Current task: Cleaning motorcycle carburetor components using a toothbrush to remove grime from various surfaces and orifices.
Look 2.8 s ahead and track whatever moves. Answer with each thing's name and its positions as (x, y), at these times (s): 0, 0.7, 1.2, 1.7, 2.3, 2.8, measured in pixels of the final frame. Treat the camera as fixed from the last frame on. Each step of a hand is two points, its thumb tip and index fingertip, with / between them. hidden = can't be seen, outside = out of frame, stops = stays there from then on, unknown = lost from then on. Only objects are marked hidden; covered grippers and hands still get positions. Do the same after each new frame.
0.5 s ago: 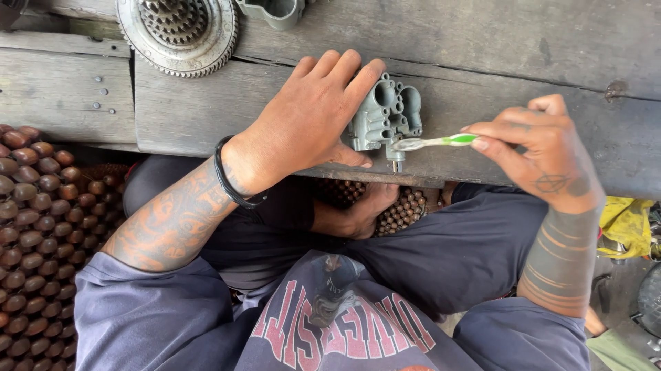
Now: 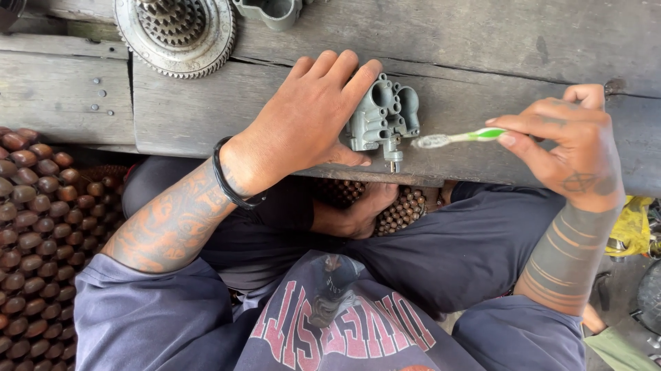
green and white toothbrush: (479, 135) (485, 139) (450, 158) (475, 128) (462, 137) (495, 113)
left hand: (361, 162)/(375, 61) (364, 161)/(375, 61) (364, 168)/(366, 63) (355, 165)/(365, 66) (354, 154)/(364, 80) (364, 149)/(371, 82)
right hand: (491, 138)/(486, 128) (496, 142)/(495, 129) (474, 153)/(471, 140) (493, 130)/(492, 120) (485, 136)/(485, 123) (505, 120)/(505, 112)

